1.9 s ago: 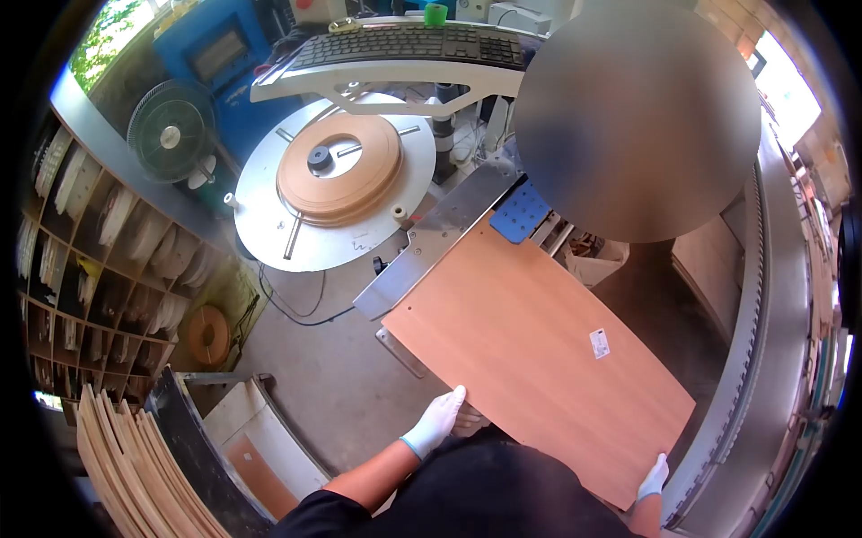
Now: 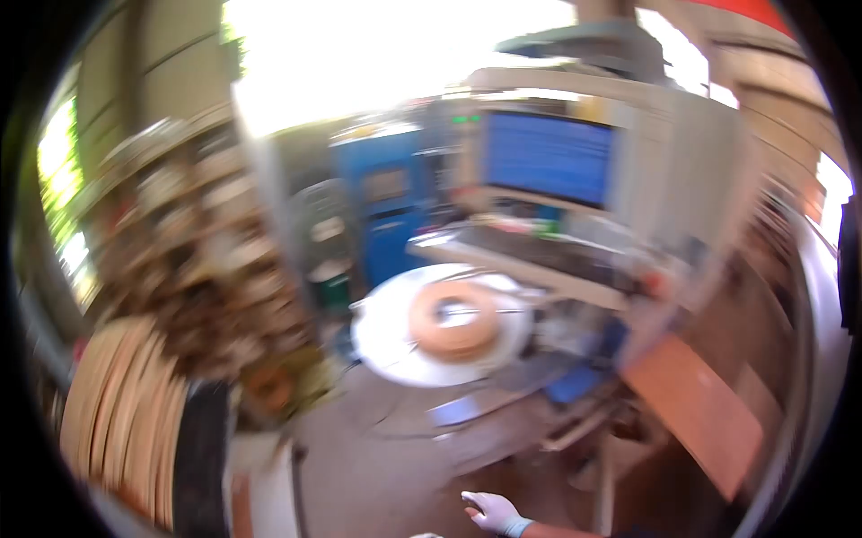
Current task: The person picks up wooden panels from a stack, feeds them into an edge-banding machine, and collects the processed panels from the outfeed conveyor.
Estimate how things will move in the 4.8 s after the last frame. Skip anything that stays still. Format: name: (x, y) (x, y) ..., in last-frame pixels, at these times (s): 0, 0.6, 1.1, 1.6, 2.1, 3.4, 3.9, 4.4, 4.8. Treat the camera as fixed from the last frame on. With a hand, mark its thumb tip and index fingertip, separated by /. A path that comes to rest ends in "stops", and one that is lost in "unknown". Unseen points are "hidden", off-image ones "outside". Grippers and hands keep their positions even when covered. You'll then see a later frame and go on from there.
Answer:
long narrow wooden panel: hidden (90, 403) (90, 403) (98, 408) (99, 414) (120, 405) (146, 408) (180, 450) (219, 474)
left hand: outside (182, 386)/(184, 387) (142, 464)/(140, 465) unknown
right hand: (448, 516)/(443, 501) (381, 517)/(379, 514) (354, 492)/(354, 493) (290, 506)/(291, 510) (247, 530)/(250, 535) (109, 443)/(115, 443) (135, 449)/(131, 447) (205, 517)/(210, 509) outside

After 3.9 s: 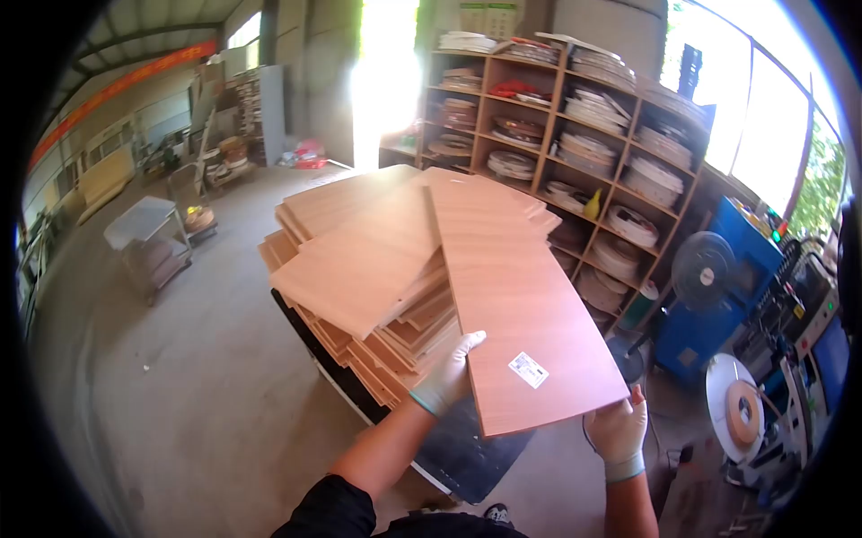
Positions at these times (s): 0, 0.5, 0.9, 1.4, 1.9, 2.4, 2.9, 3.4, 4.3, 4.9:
long narrow wooden panel: (519, 296) (527, 364) (567, 415) (605, 487) (643, 501) (649, 498) (657, 503) (700, 493) (709, 510) (742, 502)
left hand: (477, 330)/(498, 330) (499, 373)/(518, 370) (531, 384)/(534, 371) (517, 414)/(531, 416) (547, 477)/(554, 475) (529, 479)/(534, 488) (552, 492)/(561, 500) (624, 496)/(623, 495) outside (720, 503)/(725, 493)
right hand: (634, 385)/(609, 373) (629, 485)/(618, 474) outside outside (713, 516)/(701, 526) (712, 522)/(711, 524) outside (720, 527)/(714, 520) (753, 517)/(748, 513) (723, 527)/(714, 528)

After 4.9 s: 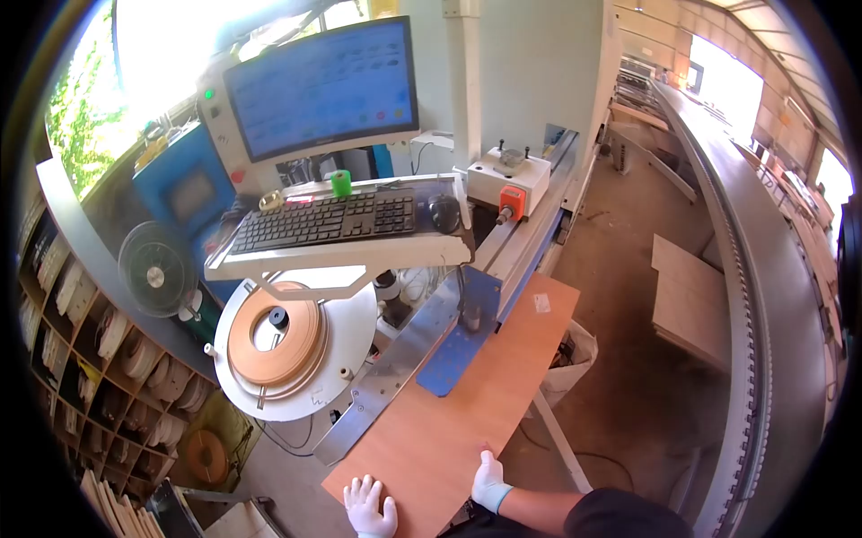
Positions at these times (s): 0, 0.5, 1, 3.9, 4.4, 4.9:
long narrow wooden panel: (458, 410) (487, 375) (702, 230) stops
left hand: (390, 500)/(380, 484) (391, 460)/(361, 436) (391, 454)/(373, 438) unknown
right hand: (482, 444)/(478, 444) (484, 445)/(479, 443) (512, 463)/(503, 458) unknown

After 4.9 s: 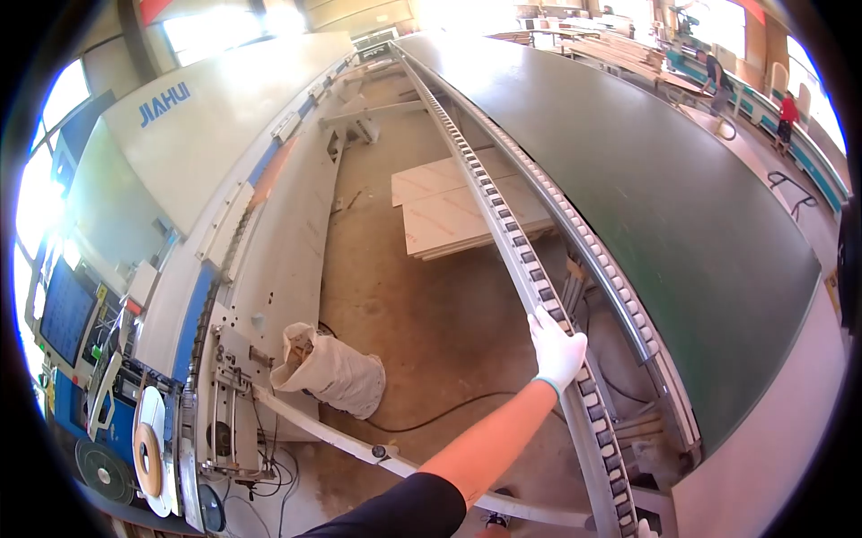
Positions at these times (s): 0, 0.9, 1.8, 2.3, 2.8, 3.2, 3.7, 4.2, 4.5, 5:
left hand: (575, 335)/(538, 308) (577, 296)/(550, 275) outside unknown
right hand: outside/(644, 524) (641, 502)/(656, 471) (452, 526)/(453, 501) unknown

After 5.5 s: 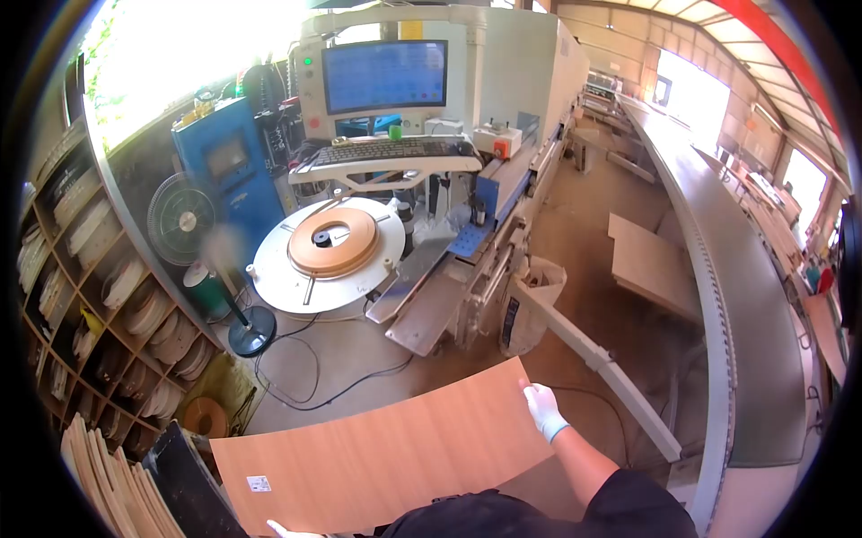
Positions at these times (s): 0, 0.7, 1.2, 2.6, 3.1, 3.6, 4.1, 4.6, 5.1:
long narrow wooden panel: (391, 457) (419, 387) (432, 359) (467, 290) (487, 282) (507, 246) (522, 221) (522, 221) hidden
left hand: (267, 519)/(287, 501) (326, 509)/(334, 490) (382, 519)/(380, 500) (450, 392)/(455, 396) (443, 476)/(444, 486) (432, 480)/(434, 486) (452, 449)/(451, 453) outside outside
right hand: (519, 376)/(523, 394) (492, 304)/(492, 312) (513, 300)/(504, 305) (501, 289)/(486, 296) (510, 281)/(492, 287) (510, 284)/(501, 290) (478, 335)/(471, 343) (411, 397)/(408, 411) (334, 526)/(342, 527)

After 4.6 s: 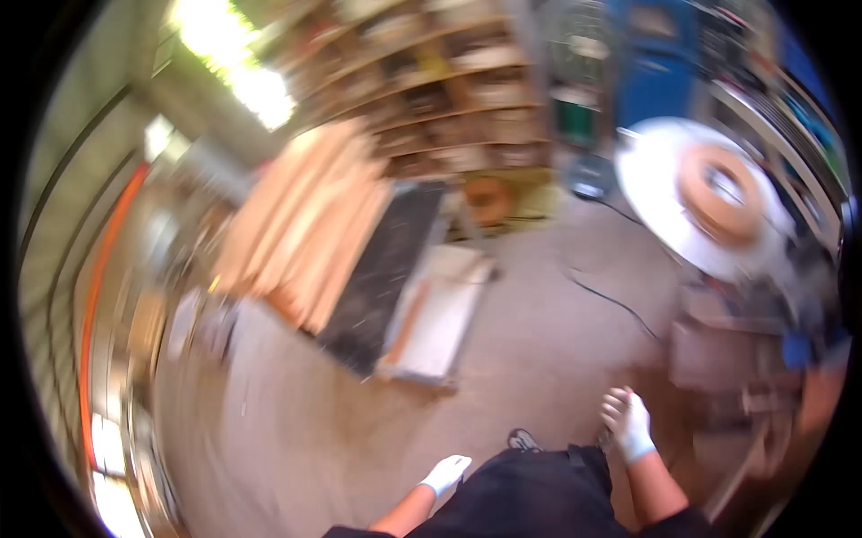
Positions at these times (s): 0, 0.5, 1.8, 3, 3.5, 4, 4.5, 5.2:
wide grooved wooden panel: (276, 202) (276, 202) (284, 230) (359, 301) (448, 393) (561, 469) (630, 435) (670, 413)
left hand: (466, 455)/(462, 454) (357, 409)/(370, 406) (229, 289)/(236, 297) (247, 299)/(261, 295) (339, 386)/(362, 383) (507, 439)/(523, 442) (581, 454)/(587, 461) (624, 371)/(618, 388)
right hand: (628, 386)/(613, 389) (456, 373)/(458, 380) (229, 300)/(243, 286) (346, 419)/(369, 401) outside outside outside outside

